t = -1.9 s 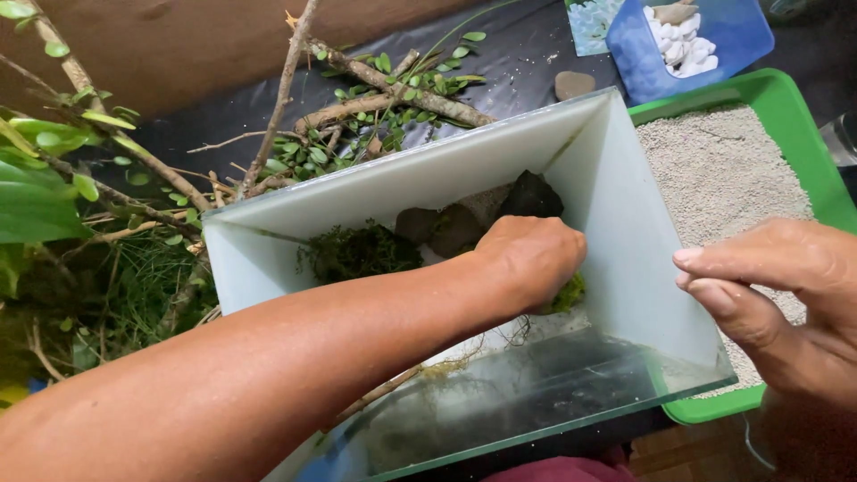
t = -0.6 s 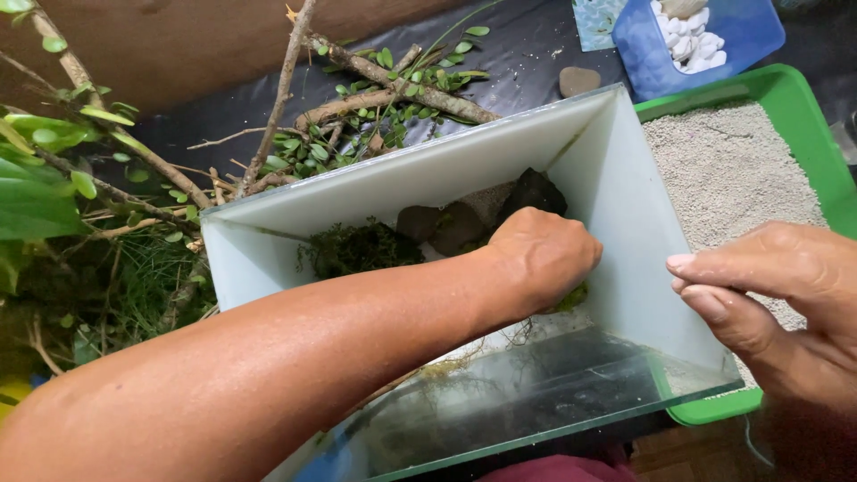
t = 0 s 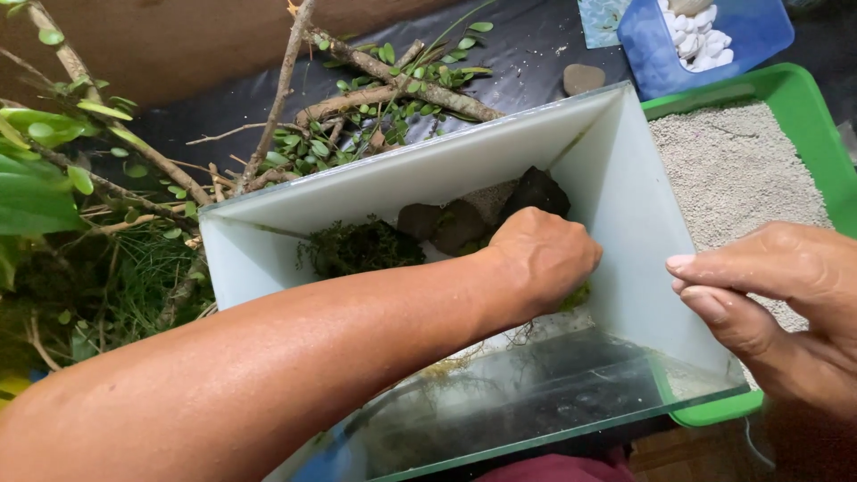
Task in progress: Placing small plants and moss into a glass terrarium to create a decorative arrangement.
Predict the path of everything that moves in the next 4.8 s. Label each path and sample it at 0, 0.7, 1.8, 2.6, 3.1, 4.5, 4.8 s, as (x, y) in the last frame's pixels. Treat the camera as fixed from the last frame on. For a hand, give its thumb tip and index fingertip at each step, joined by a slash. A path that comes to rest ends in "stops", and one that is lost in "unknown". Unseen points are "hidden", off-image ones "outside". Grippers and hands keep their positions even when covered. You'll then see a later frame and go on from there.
left hand: (538, 270)/(560, 282) (527, 273)/(558, 277) (201, 477)/outside (259, 452)/(261, 430) (252, 409)/(253, 387) (199, 461)/(205, 445) (230, 476)/(207, 440)
right hand: (697, 300)/(679, 264) (692, 294)/(675, 261) (602, 337)/(590, 301) (597, 296)/(586, 258) (612, 278)/(603, 243) (631, 261)/(622, 233) (630, 261)/(621, 233)

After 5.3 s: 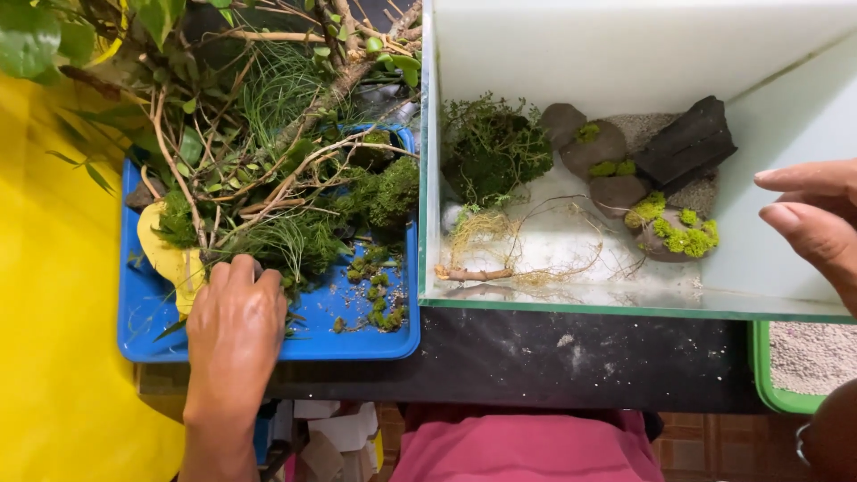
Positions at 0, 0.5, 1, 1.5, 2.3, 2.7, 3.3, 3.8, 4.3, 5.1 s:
small green moss tuft: hidden hidden hidden hidden hidden hidden (323, 260) (522, 189) (786, 120) (784, 92)
left hand: (270, 294)/(266, 294) (313, 300)/(313, 280) (225, 305)/(263, 261) (237, 293)/(248, 280) (250, 309)/(247, 298) (253, 323)/(252, 304) (316, 267)/(327, 242) (500, 202)/(521, 163) (799, 113)/(777, 130) (783, 81)/(748, 96)
right hand: (768, 210)/(762, 179) (766, 214)/(756, 182) (770, 218)/(759, 185) (770, 216)/(757, 185) (767, 216)/(750, 183) (766, 212)/(748, 182) (761, 217)/(744, 181) (782, 211)/(766, 177) (826, 119)/(816, 98) (802, 103)/(814, 98)

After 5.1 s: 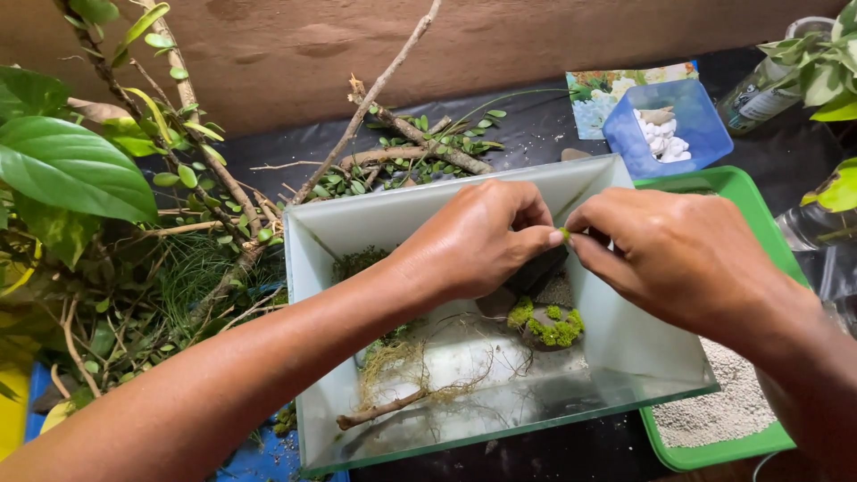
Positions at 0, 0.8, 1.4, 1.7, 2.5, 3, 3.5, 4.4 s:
left hand: (556, 234)/(543, 242) (542, 239)/(561, 246) (547, 240)/(559, 237) (559, 238)/(563, 233) (549, 253)/(541, 247) (549, 257)/(533, 259) (528, 259)/(536, 257) (396, 354)/(427, 322)
right hand: (581, 240)/(589, 234) (581, 251)/(600, 251) (625, 250)/(630, 235) (627, 254)/(632, 242) (625, 254)/(634, 249) (625, 256)/(631, 249) (623, 256)/(631, 251) (635, 267)/(644, 254)

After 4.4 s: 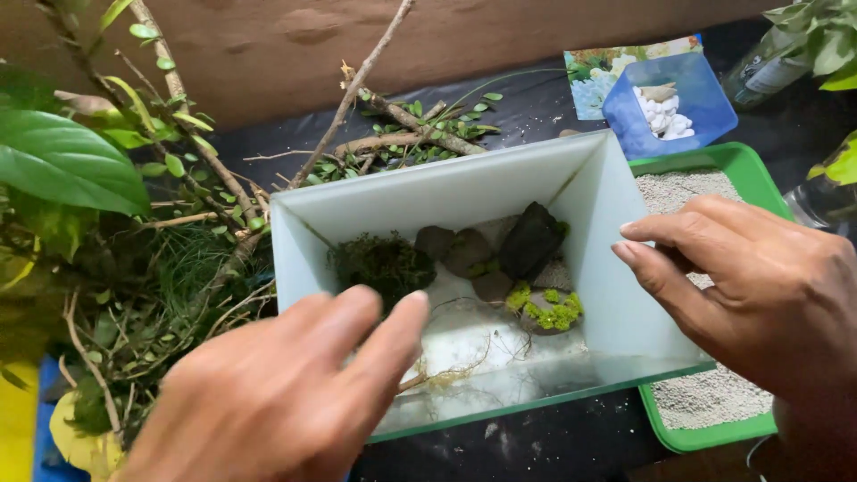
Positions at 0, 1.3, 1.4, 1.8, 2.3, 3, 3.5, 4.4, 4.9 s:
larger green moss clump: hidden hidden hidden hidden hidden (296, 408) (290, 402) (272, 409) (417, 282)
left hand: (372, 338)/(403, 306) (317, 436)/(318, 422) (326, 435)/(322, 422) (325, 427)/(319, 420) (320, 425)/(316, 407) (295, 427)/(297, 415) (275, 422)/(272, 386) (256, 428)/(272, 387) (403, 290)/(412, 277)
right hand: (622, 246)/(632, 233) (552, 287)/(554, 266) (552, 285)/(553, 266) (586, 255)/(583, 236) (592, 245)/(588, 230) (580, 245)/(579, 235) (577, 247)/(578, 236) (568, 249)/(566, 240) (582, 246)/(583, 237)

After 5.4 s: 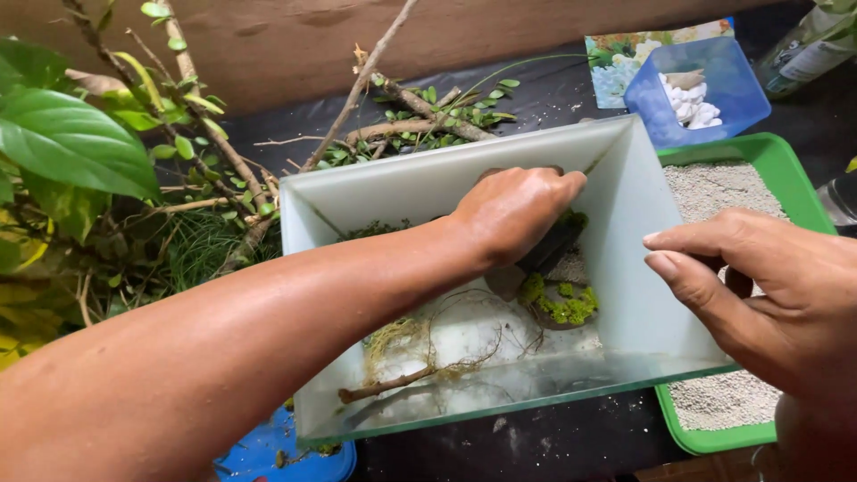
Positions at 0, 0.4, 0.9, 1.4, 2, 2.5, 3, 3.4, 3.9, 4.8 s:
left hand: (544, 209)/(553, 202) (539, 212)/(560, 204) (547, 208)/(560, 205) (543, 202)/(552, 208) (555, 208)/(553, 220) (518, 222)/(522, 234) (525, 229)/(534, 220) (525, 235)/(522, 241) (487, 235)/(505, 244) (263, 373)/(265, 354)
right hand: (660, 255)/(650, 244) (654, 251)/(644, 241) (652, 249)/(643, 242) (650, 253)/(641, 241) (645, 257)/(639, 247) (645, 257)/(637, 249) (641, 258)/(637, 251) (639, 260)/(633, 250) (642, 253)/(640, 245) (530, 153)/(531, 116)

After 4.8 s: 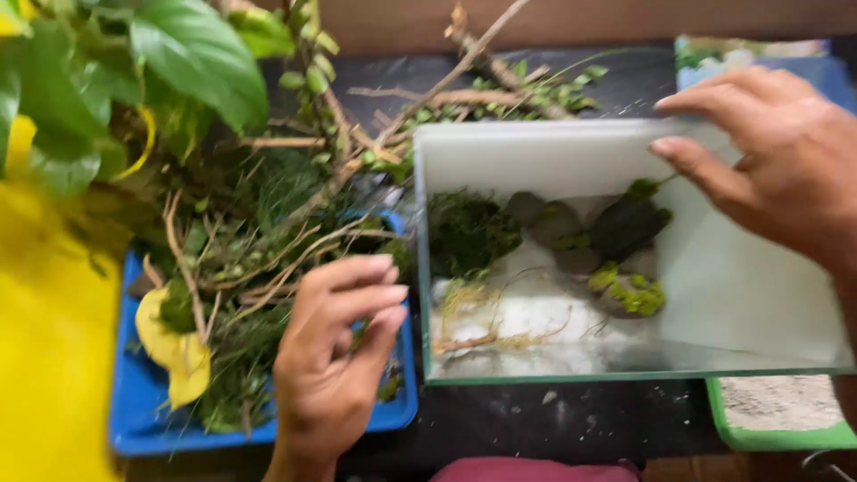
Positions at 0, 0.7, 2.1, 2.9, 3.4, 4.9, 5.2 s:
tiny green moss piece: hidden hidden hidden (367, 341) (509, 305) hidden hidden
left hand: (394, 313)/(401, 295) (359, 365)/(361, 360) (379, 350)/(374, 342) (365, 354)/(364, 345) (497, 325)/(503, 304) (591, 247)/(585, 260) (577, 263)/(594, 256)
right hand: (657, 141)/(665, 104) (664, 164)/(661, 113) (643, 168)/(639, 117) (642, 169)/(636, 117) (686, 144)/(680, 104) (707, 165)/(707, 128) (707, 165)/(708, 130)

